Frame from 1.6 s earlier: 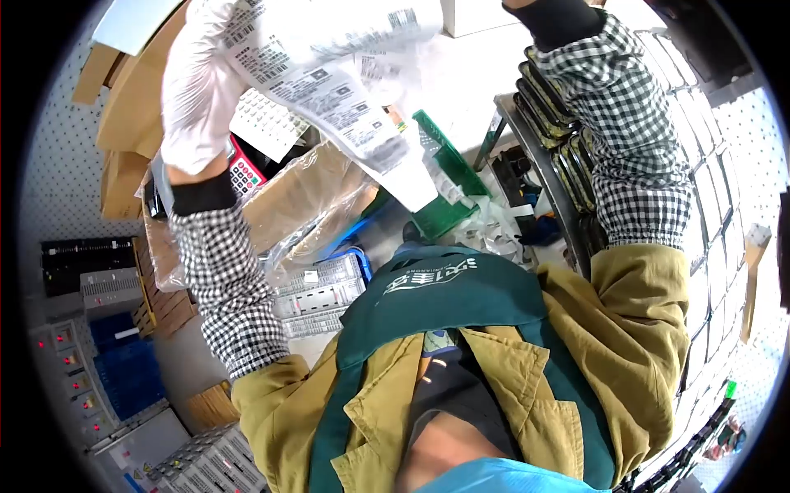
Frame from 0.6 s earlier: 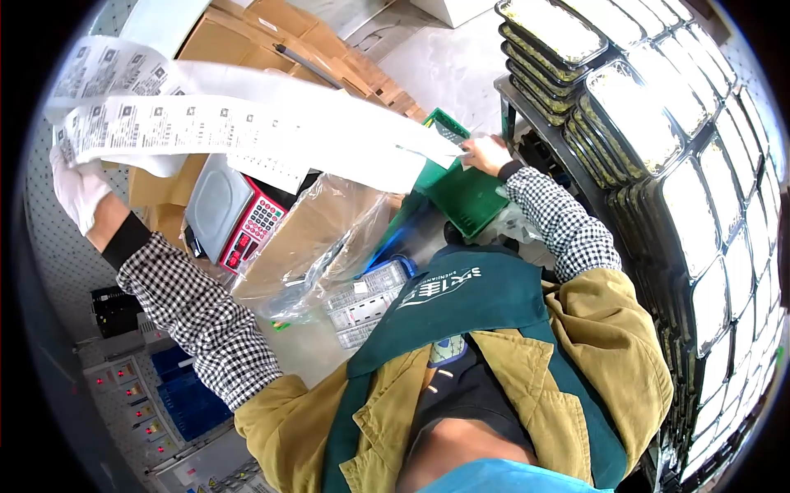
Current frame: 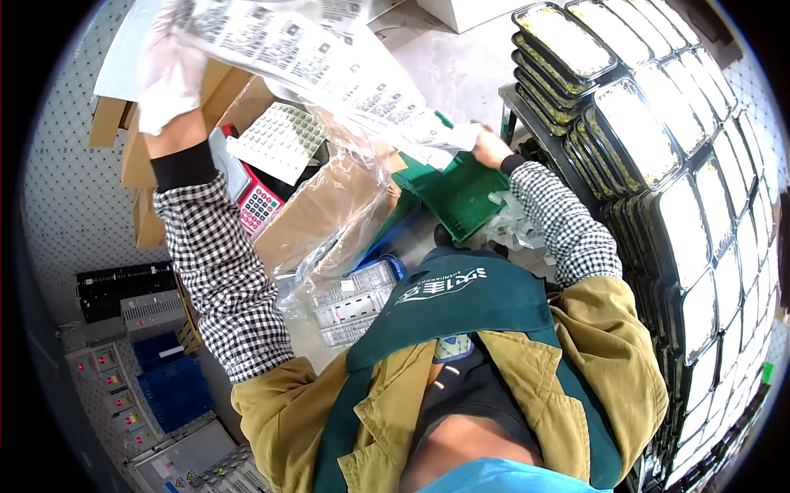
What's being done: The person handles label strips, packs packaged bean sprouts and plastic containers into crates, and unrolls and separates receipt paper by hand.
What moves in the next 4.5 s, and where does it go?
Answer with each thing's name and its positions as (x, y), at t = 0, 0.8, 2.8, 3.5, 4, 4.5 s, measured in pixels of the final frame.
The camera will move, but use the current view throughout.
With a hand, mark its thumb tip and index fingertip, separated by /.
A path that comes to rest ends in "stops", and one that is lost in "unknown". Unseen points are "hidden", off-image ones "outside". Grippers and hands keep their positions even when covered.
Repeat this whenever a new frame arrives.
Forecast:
long white strip of printed labels: (323, 71) (385, 120) (392, 147) (400, 139) (392, 131) (394, 130)
left hand: (165, 20)/outside (328, 77)/(359, 67) (359, 111)/(385, 95) (379, 115)/(396, 102) (377, 104)/(393, 90) (355, 88)/(382, 82)
right hand: (470, 146)/(468, 126) (383, 139)/(378, 119) (414, 140)/(402, 120) (402, 88)/(393, 89) (413, 141)/(404, 125) (403, 142)/(397, 128)

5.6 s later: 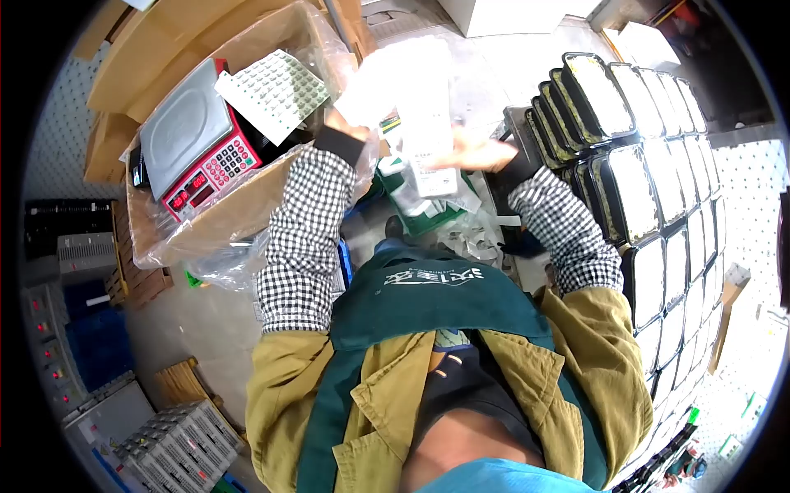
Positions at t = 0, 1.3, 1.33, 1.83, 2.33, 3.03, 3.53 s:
long white strip of printed labels: (426, 121) (422, 103) (419, 99) (427, 117) (431, 129) (417, 107) (423, 119)
left hand: (404, 55)/(425, 52) (401, 50)/(415, 36) (395, 46)/(408, 33) (379, 41)/(424, 59) (400, 87)/(420, 88) (405, 67)/(423, 60) (411, 85)/(423, 61)
right hand: (430, 147)/(421, 126) (434, 143)/(423, 119) (432, 151)/(421, 124) (431, 136)/(416, 120) (440, 84)/(425, 90) (432, 113)/(424, 104) (445, 89)/(434, 90)

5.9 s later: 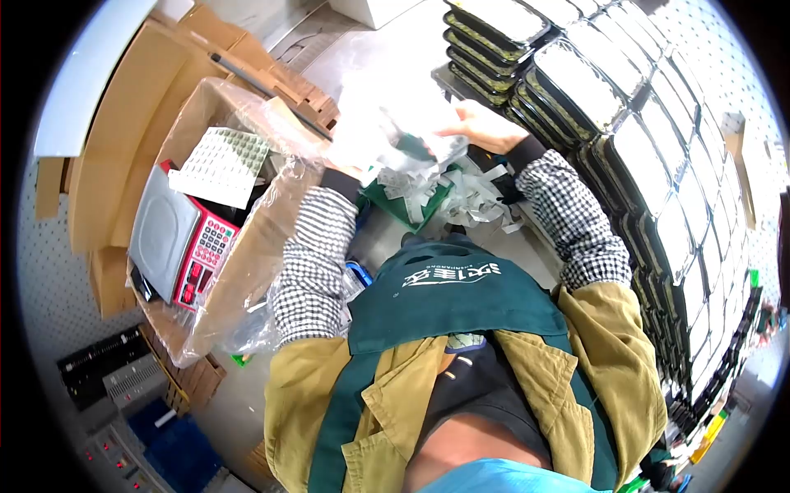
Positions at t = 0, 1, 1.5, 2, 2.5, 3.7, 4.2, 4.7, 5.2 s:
long white strip of printed labels: (401, 117) (430, 129) (451, 157) (457, 171) (472, 178) (471, 180) (558, 331) (580, 351) (581, 331)
left hand: (380, 119)/(380, 94) (330, 63)/(338, 58) (439, 138)/(444, 125) (369, 152)/(372, 134) (475, 194)/(486, 160) (452, 196)/(458, 196) (543, 333)/(546, 329) (581, 353)/(578, 347) (579, 335)/(580, 330)
right hand: (438, 137)/(432, 133) (495, 217)/(487, 208) (466, 186)/(459, 177) (528, 199)/(529, 194) (482, 180)/(487, 150) (490, 216)/(524, 179) (548, 357)/(571, 343) (557, 452)/(563, 448) (577, 452)/(580, 449)

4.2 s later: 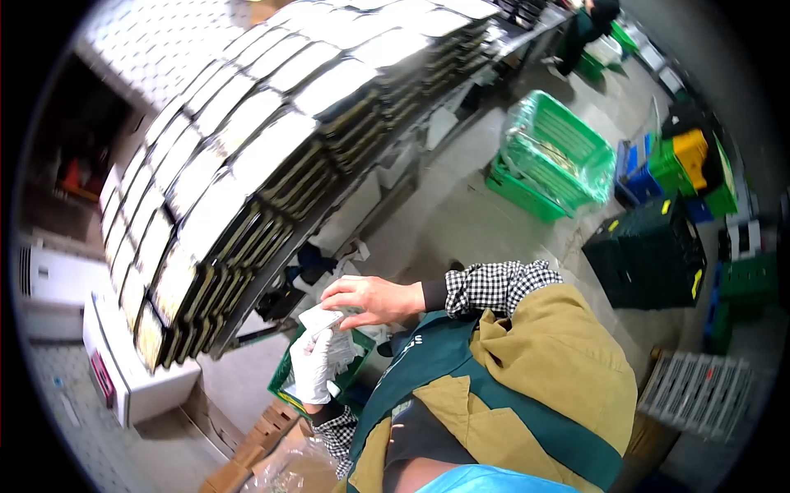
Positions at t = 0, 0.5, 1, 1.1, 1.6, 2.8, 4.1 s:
long white strip of printed labels: (322, 320) (417, 214) (420, 195) (418, 188) (418, 171) (417, 136) (398, 180)
left hand: (329, 332)/(332, 322) (415, 216)/(413, 217) (424, 196)/(420, 195) (425, 189)/(421, 189) (432, 170)/(426, 172) (429, 124)/(427, 128) (400, 151)/(396, 153)
right hand: (348, 325)/(329, 306) (565, 191)/(562, 181) (574, 151)/(571, 146) (571, 142)/(569, 137) (568, 123)/(566, 119) (433, 115)/(430, 121) (461, 109)/(460, 113)

